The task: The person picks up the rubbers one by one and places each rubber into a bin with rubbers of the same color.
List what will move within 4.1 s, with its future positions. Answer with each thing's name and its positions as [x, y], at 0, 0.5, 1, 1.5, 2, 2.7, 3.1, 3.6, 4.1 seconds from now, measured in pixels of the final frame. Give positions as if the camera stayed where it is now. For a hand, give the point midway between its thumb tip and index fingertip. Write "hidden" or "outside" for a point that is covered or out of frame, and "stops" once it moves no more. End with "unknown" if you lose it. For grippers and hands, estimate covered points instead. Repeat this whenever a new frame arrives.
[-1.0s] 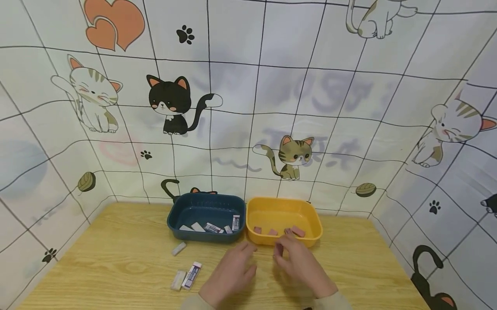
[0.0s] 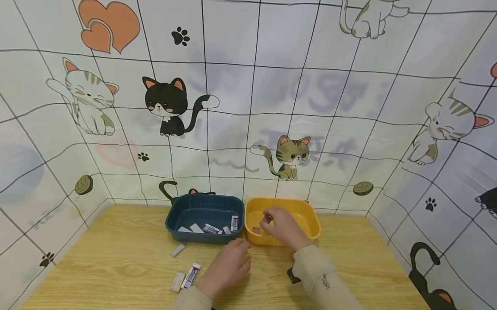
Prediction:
small pink eraser: [266, 220] [259, 217] [253, 218] stops
left hand: [254, 255] [254, 255] [254, 254] [251, 253] [244, 252] [230, 257] [220, 261] [208, 270] [203, 277]
right hand: [265, 220] [258, 218] [253, 222] [253, 220] [262, 216] [260, 223] [256, 230] [254, 237] [247, 245]

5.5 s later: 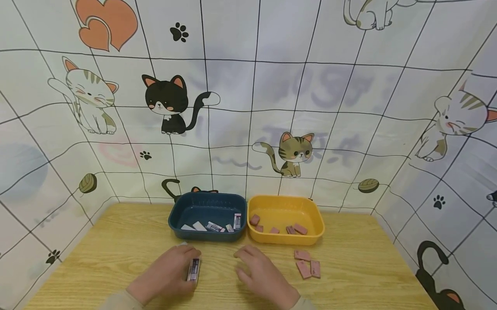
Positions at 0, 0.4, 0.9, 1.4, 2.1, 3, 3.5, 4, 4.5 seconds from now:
white eraser with blue sleeve: [194, 270] [192, 256] [189, 234] [190, 218] [190, 213] hidden hidden hidden hidden
left hand: [200, 269] [199, 255] [194, 234] [194, 219] [194, 213] [192, 215] [193, 211] [196, 213] [199, 216]

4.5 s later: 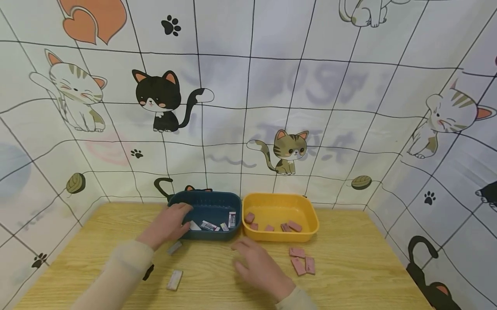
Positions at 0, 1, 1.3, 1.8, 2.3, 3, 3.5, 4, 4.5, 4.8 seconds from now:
pink rectangular eraser: [297, 252] [297, 252] [297, 252] hidden hidden [295, 252] [294, 252] [292, 252] [287, 249] [282, 242]
left hand: [193, 216] [215, 230] [220, 234] [229, 241] [238, 249] [252, 259] [258, 263] [259, 263] [257, 258] [256, 256]
right hand: [235, 255] [258, 248] [266, 247] [281, 245] [294, 244] [297, 253] [297, 256] [292, 255] [283, 250] [278, 242]

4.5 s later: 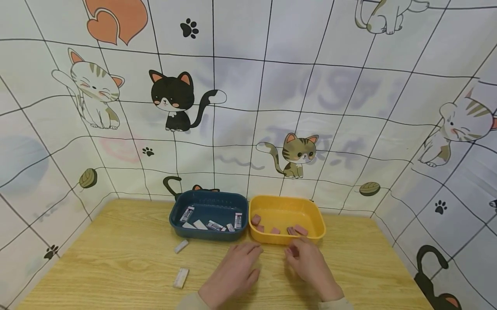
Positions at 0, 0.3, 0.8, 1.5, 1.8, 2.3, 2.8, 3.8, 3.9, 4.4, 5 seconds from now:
pink rectangular eraser: [294, 251] [289, 244] [281, 231] [276, 222] [273, 221] stops
left hand: [263, 260] [262, 258] [259, 251] [257, 243] [256, 241] [255, 240] [254, 239] [245, 239] [241, 238] [229, 239] [217, 241]
right hand: [289, 253] [285, 245] [279, 234] [275, 222] [272, 221] [271, 218] [270, 220] [274, 218] [274, 220] [267, 228] [263, 236]

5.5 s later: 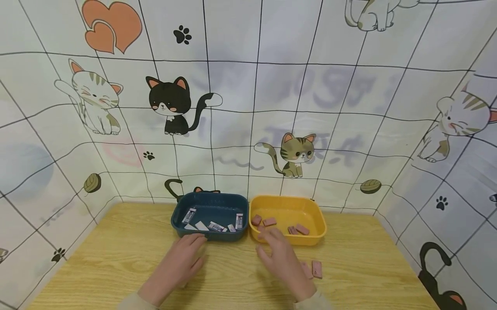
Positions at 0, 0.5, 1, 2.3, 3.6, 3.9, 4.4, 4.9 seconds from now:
plain white eraser: [182, 276] [182, 276] [182, 276] [184, 273] [195, 228] [196, 222] [197, 218] [200, 217]
left hand: [207, 247] [197, 258] [194, 267] [188, 272] [199, 230] [201, 222] [204, 219] [205, 219]
right hand: [260, 240] [255, 248] [246, 257] [233, 263] [229, 252] [227, 251] stops

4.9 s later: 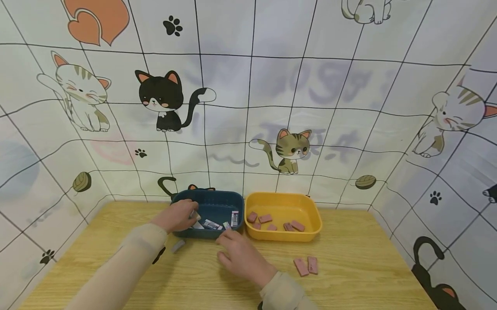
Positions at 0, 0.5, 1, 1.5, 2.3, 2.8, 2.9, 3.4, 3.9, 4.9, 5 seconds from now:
left hand: [200, 217] [200, 216] [203, 216] [203, 213] [204, 214] [210, 220] [211, 223] [218, 234] [228, 245] [250, 262] [251, 263]
right hand: [219, 249] [219, 253] [219, 255] [219, 256] [232, 250] [246, 247] [250, 248] [265, 250] [281, 253] [297, 269] [298, 270]

